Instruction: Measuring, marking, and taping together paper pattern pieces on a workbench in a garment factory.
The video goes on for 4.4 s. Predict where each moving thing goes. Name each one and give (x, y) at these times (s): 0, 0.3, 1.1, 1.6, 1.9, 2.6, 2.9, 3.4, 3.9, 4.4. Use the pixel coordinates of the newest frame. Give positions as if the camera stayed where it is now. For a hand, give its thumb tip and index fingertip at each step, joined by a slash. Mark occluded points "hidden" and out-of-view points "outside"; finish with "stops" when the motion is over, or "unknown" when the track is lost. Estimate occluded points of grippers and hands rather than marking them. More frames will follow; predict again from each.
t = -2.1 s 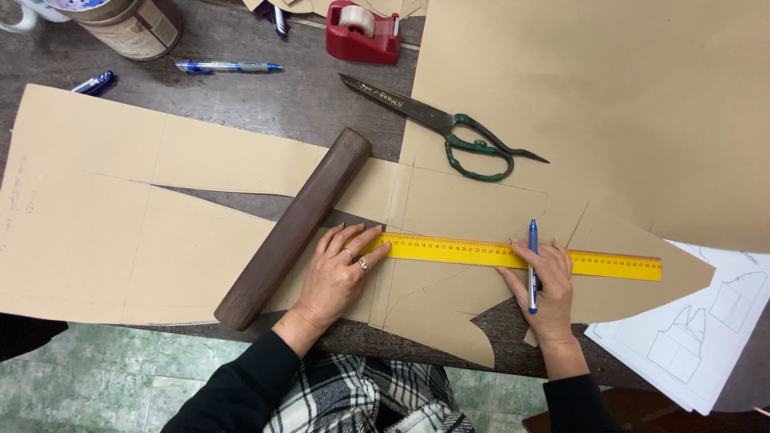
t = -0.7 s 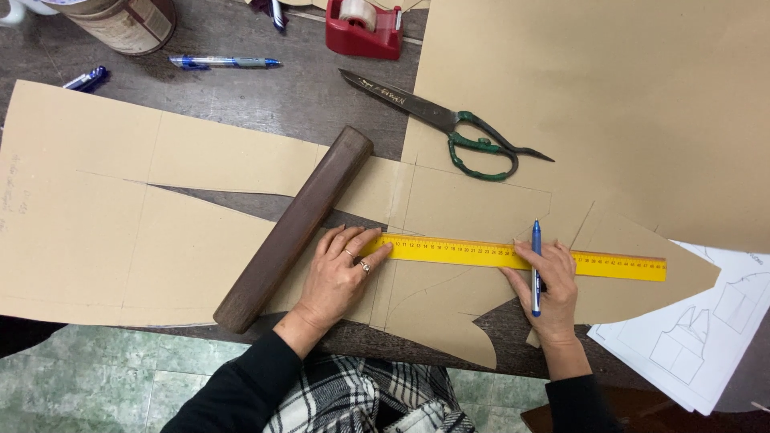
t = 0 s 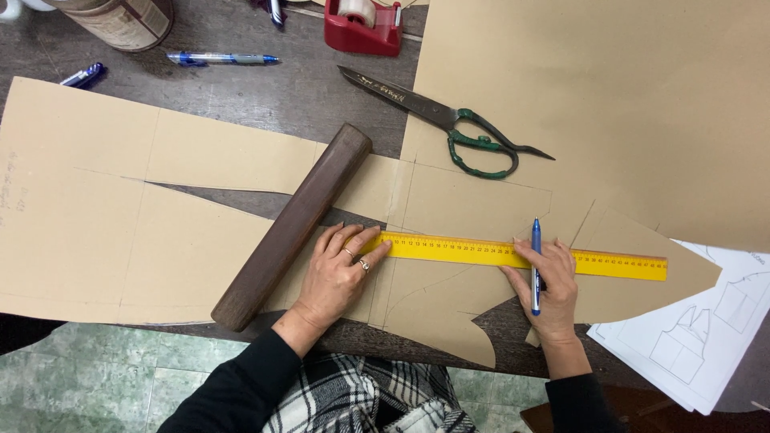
blue and silver pen: (535, 267) (535, 266) (535, 266) (473, 235) (464, 230) (423, 225) (424, 225) (486, 254) (508, 261) (501, 260)
left hand: (374, 257)/(385, 249) (374, 257)/(386, 249) (377, 260)/(394, 248) (378, 260)/(394, 247) (375, 261)/(393, 247) (374, 261)/(393, 246) (375, 261)/(393, 247) (380, 265)/(391, 253) (385, 263)/(388, 251) (391, 274)/(392, 251)
right hand: (502, 266)/(517, 247) (502, 266)/(516, 246) (503, 266)/(515, 246) (452, 237)/(444, 223) (440, 235)/(432, 228) (401, 231)/(393, 227) (400, 230)/(393, 226) (470, 246)/(459, 233) (499, 274)/(489, 243) (498, 280)/(481, 250)

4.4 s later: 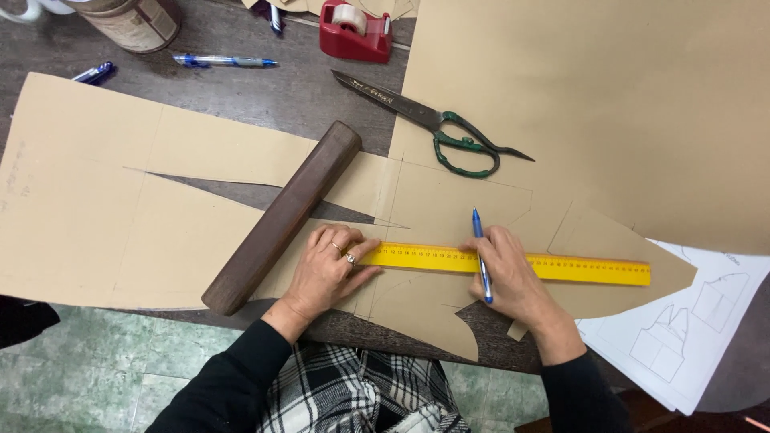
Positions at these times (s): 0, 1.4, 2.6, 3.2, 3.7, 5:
yellow ruler: (486, 262) (439, 340) (443, 339) (443, 338) (441, 336) (431, 167)
blue and silver pen: (482, 256) (492, 300) (508, 290) (508, 290) (503, 289) (517, 229)
left hand: (376, 266)/(376, 244) (421, 370)/(403, 343) (426, 368)/(408, 345) (426, 367)/(408, 344) (422, 365)/(404, 341) (310, 226)/(279, 188)
right hand: (480, 275)/(463, 246) (478, 324)/(467, 301) (495, 312)/(481, 289) (494, 312)/(482, 290) (490, 311)/(479, 288) (483, 232)/(499, 212)

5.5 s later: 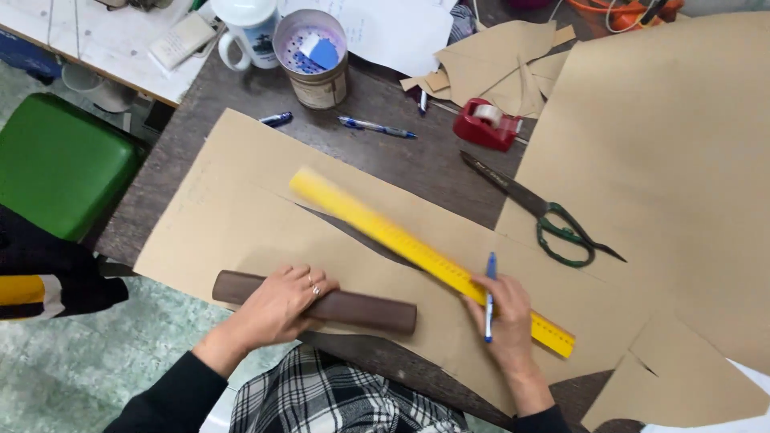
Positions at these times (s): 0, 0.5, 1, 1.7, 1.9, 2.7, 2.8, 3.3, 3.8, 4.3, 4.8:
yellow ruler: (431, 262) (370, 247) (368, 246) (387, 257) (389, 257) (390, 257) (390, 257) (389, 257) (378, 250) stops
blue and silver pen: (490, 297) (471, 287) (522, 333) (533, 343) (532, 342) (534, 343) (534, 343) (533, 343) (528, 337) stops
dark wooden weight bar: (315, 303) (297, 292) stops
left hand: (322, 323)/(336, 287) (269, 239)/(260, 210) (239, 194)/(230, 190) (245, 200)/(242, 196) (250, 196)/(246, 193) (252, 196)/(248, 196) (252, 197)/(248, 196) (252, 196)/(247, 196) (251, 195)/(250, 193) (267, 215)/(256, 195) (273, 218)/(252, 196)
right hand: (463, 300)/(475, 279) (444, 288)/(460, 267) (506, 316)/(526, 310) (520, 323)/(534, 322) (520, 320)/(534, 324) (521, 321)/(535, 325) (520, 320)/(535, 324) (520, 321)/(535, 324) (517, 318)/(528, 319) (515, 313)/(527, 313) (514, 313)/(530, 313)

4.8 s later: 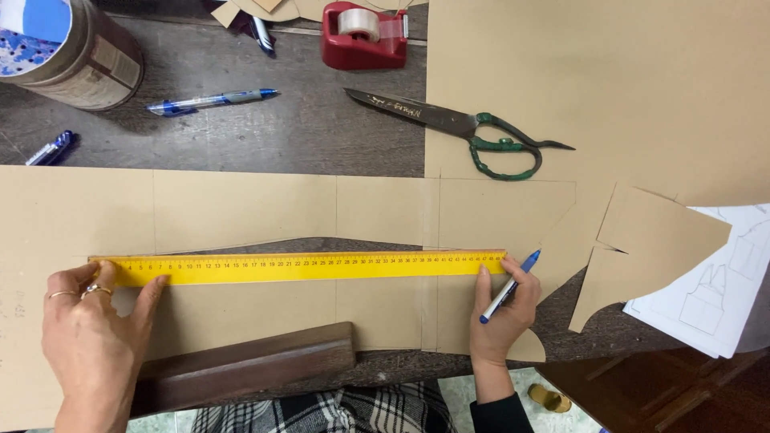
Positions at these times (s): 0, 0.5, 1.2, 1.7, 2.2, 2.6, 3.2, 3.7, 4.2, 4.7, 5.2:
blue and silver pen: (510, 286) (508, 286) (510, 285) (508, 285) (507, 284) (509, 280) (530, 285) (515, 243) (531, 233) (560, 282) (559, 291)
left hand: (158, 280)/(111, 267) (157, 281)/(111, 269) (158, 280)/(110, 266) (159, 282)/(112, 268) (274, 303)/(275, 301) (388, 300)/(384, 273) (424, 293)/(458, 255) (427, 291)/(459, 257) (425, 292)/(459, 257) (366, 278)/(372, 266) (290, 287)/(286, 267)
right hand: (486, 269)/(503, 264) (485, 269)/(503, 264) (485, 268)/(504, 265) (485, 268)/(503, 264) (484, 268)/(502, 264) (484, 265)/(501, 260) (517, 268)/(522, 252) (486, 243)/(481, 247) (506, 234)/(504, 240) (536, 267)/(529, 249) (546, 272)/(539, 256)

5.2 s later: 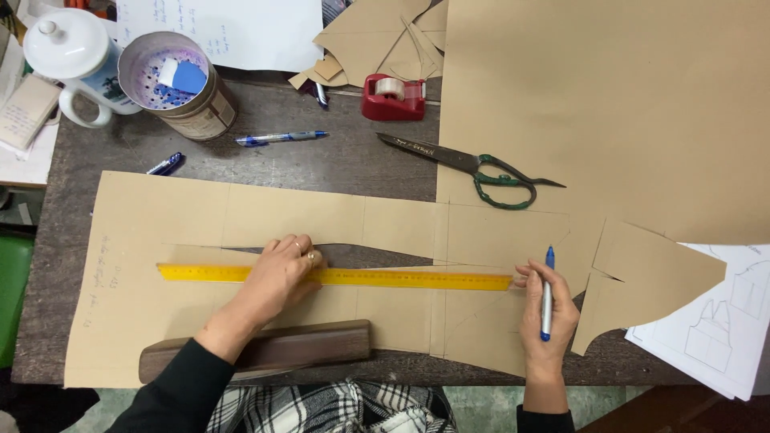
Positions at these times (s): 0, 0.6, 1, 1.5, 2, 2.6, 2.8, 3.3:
yellow ruler: (334, 277) (277, 231) (256, 205) stops
blue and silver pen: (547, 293) (528, 279) (501, 270) (473, 258) (469, 260) (437, 236) (416, 221) (428, 219)
dark wooden weight bar: (255, 351) (255, 351) (255, 351) (260, 357) (224, 277) (207, 256) (210, 255) (215, 249)
left hand: (319, 286)/(318, 268) (271, 229)/(262, 228) (259, 232)/(252, 216) (293, 369)/(295, 327) (250, 294)/(246, 247) (257, 239)/(242, 229) (259, 217)/(241, 227) (260, 208)/(245, 222)
right hand: (534, 276)/(530, 264) (516, 262)/(515, 249) (488, 255)/(484, 243) (458, 245)/(454, 231) (452, 248)/(449, 234) (422, 226)/(416, 215) (399, 213)/(393, 201) (412, 210)/(405, 200)

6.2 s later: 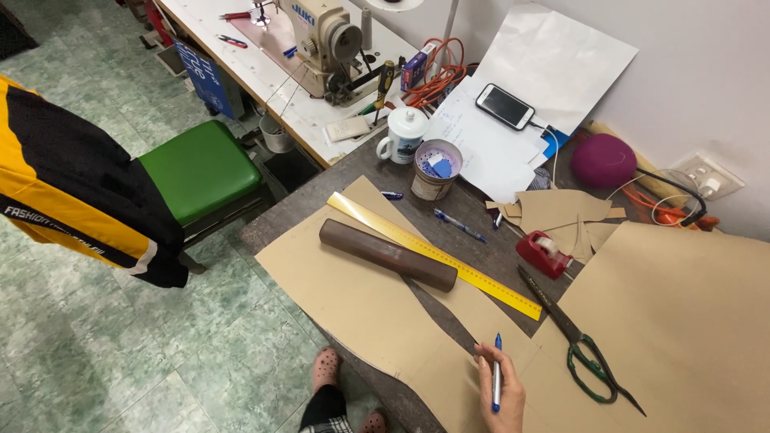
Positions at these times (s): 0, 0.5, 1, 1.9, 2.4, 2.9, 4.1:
blue and silver pen: (497, 373) (481, 344) (425, 309) (534, 194) (526, 115) (524, 115) (532, 119)
right hand: (481, 361)/(483, 349) (467, 331)/(470, 318) (420, 290)/(421, 284) (514, 190)/(522, 175) (505, 130)/(519, 101) (506, 136)/(517, 105) (507, 134)/(523, 113)

